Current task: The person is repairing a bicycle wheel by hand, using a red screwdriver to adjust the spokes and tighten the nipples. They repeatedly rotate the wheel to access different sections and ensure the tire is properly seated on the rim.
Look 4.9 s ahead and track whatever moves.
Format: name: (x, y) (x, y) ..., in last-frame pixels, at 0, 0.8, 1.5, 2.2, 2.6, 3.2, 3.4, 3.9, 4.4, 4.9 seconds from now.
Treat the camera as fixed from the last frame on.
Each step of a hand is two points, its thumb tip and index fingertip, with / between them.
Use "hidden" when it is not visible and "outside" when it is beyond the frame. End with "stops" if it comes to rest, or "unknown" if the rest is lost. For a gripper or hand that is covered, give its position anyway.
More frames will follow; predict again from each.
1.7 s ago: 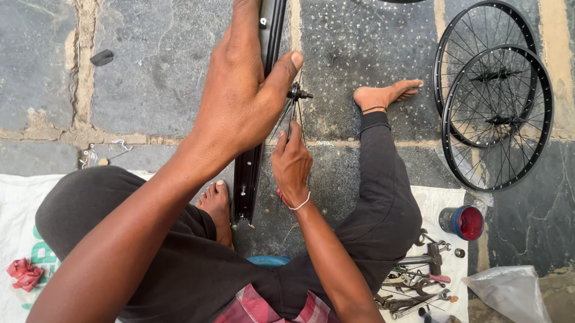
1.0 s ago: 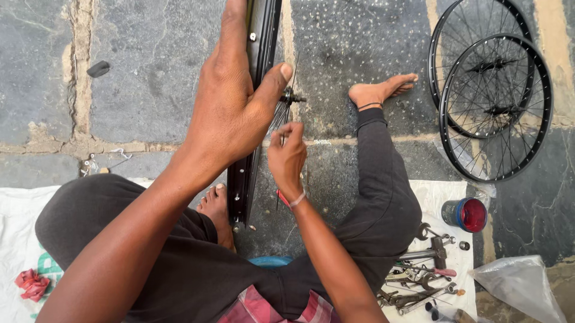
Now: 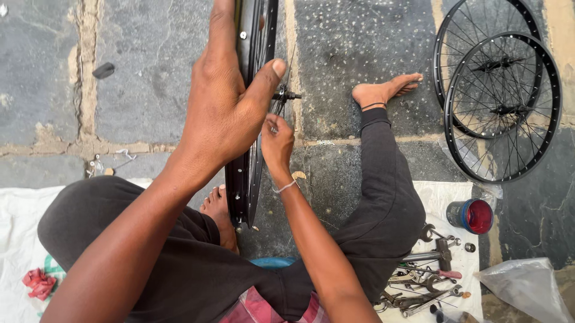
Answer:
left hand: (272, 66)/outside (272, 67)/outside (269, 91)/(234, 10) (240, 75)/(213, 48) (222, 105)/(206, 82) (248, 97)/(227, 52) (268, 86)/(238, 45) (266, 85)/(234, 48) (263, 91)/(239, 51) (266, 119)/(246, 74)
right hand: (265, 120)/(266, 118) (275, 132)/(278, 145) (316, 73)/(330, 72) (299, 119)/(296, 104) (280, 114)/(274, 108) (282, 93)/(273, 75) (258, 122)/(257, 108) (260, 108)/(263, 118) (275, 133)/(269, 132) (280, 107)/(280, 93)

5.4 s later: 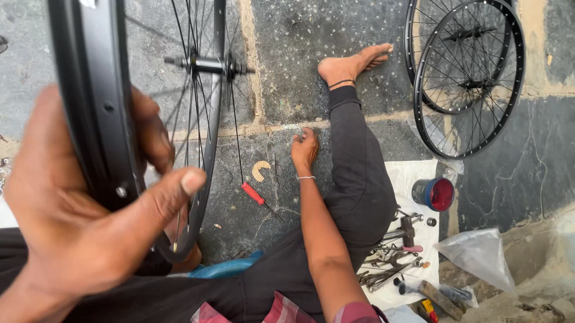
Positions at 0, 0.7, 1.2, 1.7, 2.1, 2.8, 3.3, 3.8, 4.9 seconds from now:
black spoked bicycle wheel: (175, 72) (150, 99) (125, 136) (121, 131) (119, 134) (195, 141) (226, 149) (233, 148) (190, 82)
left hand: (194, 168)/(144, 107) (206, 176)/(173, 131) (204, 193)/(166, 144) (211, 199)/(175, 148) (206, 199)/(168, 153) (129, 163)/(141, 115) (126, 164)/(138, 116) (129, 168)/(140, 126) (22, 112)/(34, 102)
right hand: (297, 136)/(304, 129) (281, 119)/(282, 119) (184, 144)/(164, 120) (146, 158)/(122, 105) (136, 171)/(107, 106) (172, 148)/(152, 156) (155, 160)/(130, 149) (153, 155)/(124, 167) (241, 118)/(243, 116)

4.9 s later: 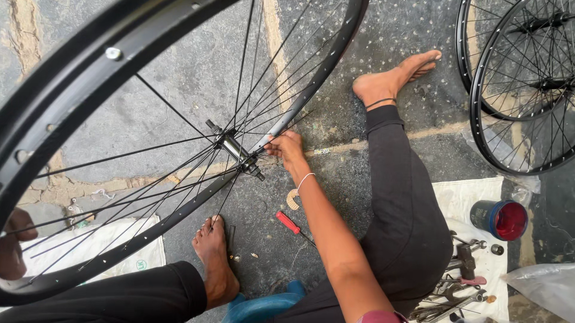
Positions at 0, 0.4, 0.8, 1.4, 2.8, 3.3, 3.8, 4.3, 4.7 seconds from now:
black spoked bicycle wheel: (202, 135) (204, 133) (182, 150) (202, 257) (214, 203) (196, 199) (164, 161) (130, 222) (98, 251)
left hand: (26, 208)/(46, 184) (39, 216)/(56, 193) (6, 237)/(30, 197) outside/(62, 256) (189, 271)/(136, 236) (215, 280)/(171, 257) (221, 287)/(176, 247) outside/(194, 287) outside/(166, 275)
right hand: (270, 138)/(271, 136) (272, 135)/(271, 135) (316, 113)/(318, 105) (121, 235)/(79, 232) (217, 197)/(212, 177) (315, 153)/(321, 148) (319, 139)/(323, 138) (271, 246)/(259, 235) outside

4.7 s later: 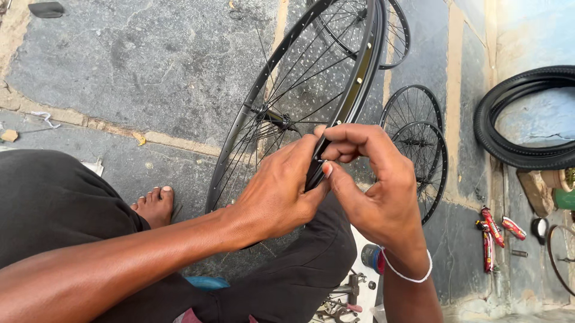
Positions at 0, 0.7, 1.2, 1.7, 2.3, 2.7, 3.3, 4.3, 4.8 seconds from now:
black spoked bicycle wheel: (287, 117) (328, 118) (348, 146) (345, 147) (348, 149) (343, 145) (326, 128) (289, 135) (289, 136)
red-handled screwdriver: (250, 226) (250, 226) (250, 226) (250, 226) (250, 226) (250, 226) (450, 154) (451, 182) (419, 195)
left hand: (334, 174)/(322, 141) (326, 156)/(322, 133) (310, 141)/(303, 122) (309, 141)/(302, 122) (316, 144)/(307, 122) (320, 142)/(309, 147) (363, 148)/(340, 149) (389, 149)/(354, 150) (392, 151)/(356, 156)
right hand: (329, 164)/(331, 132) (330, 149)/(317, 140) (288, 155)/(286, 130) (295, 143)/(273, 134) (295, 142)/(278, 131) (286, 175)/(288, 175) (456, 150)/(482, 142) (443, 177)/outside (434, 191)/(531, 130)

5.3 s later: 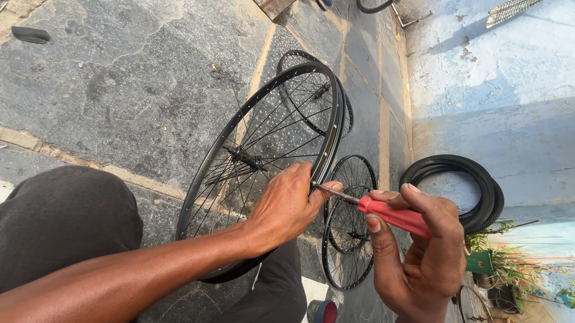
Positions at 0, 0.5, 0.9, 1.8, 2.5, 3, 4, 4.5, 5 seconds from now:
black spoked bicycle wheel: (257, 165) (257, 165) (257, 165) (260, 166) (259, 164) (261, 161) (290, 145) (294, 149) (299, 145)
red-handled screwdriver: (377, 208) (376, 210) (374, 210) (383, 211) (387, 207) (400, 217) (163, 260) stops
left hand: (338, 187)/(309, 191) (342, 190)/(309, 194) (343, 190)/(309, 196) (336, 194)/(308, 190) (336, 195)/(307, 194) (340, 193)/(311, 177) (287, 151)/(282, 120) (281, 175)/(277, 145) (284, 176)/(281, 144)
right hand: (371, 216)/(413, 185) (376, 221)/(409, 183) (375, 221)/(403, 184) (371, 209)/(453, 170) (380, 220)/(447, 170) (389, 205)/(466, 174) (225, 193)/(224, 179) (223, 152)/(227, 148) (217, 159)/(218, 158)

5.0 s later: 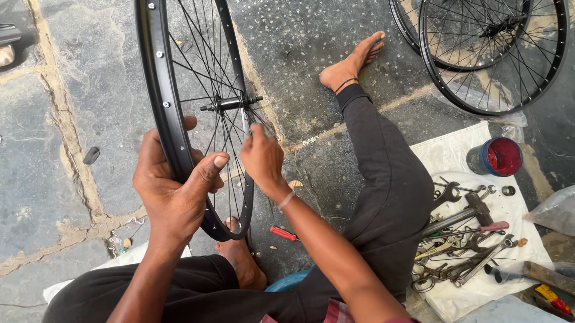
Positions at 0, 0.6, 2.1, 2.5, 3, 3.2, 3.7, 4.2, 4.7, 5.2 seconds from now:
black spoked bicycle wheel: (208, 104) (211, 110) (200, 115) (195, 118) (189, 111) (185, 124) (157, 148) (152, 150) (203, 149) (221, 147)
left hand: (222, 153)/(191, 125) (220, 150)/(191, 123) (211, 157)/(186, 138) (204, 169)/(175, 147) (224, 169)/(197, 155) (230, 163)/(205, 155) (214, 169)/(193, 166) (206, 162)/(196, 162) (151, 160)/(156, 137) (156, 159)/(159, 137)
right hand: (248, 139)/(251, 136) (228, 144)/(227, 121) (221, 147)/(222, 122) (308, 154)/(312, 145) (309, 145)/(313, 141) (297, 113)/(292, 108) (175, 167)/(146, 125) (213, 121)/(212, 94) (186, 163)/(174, 167) (183, 146)/(171, 172)

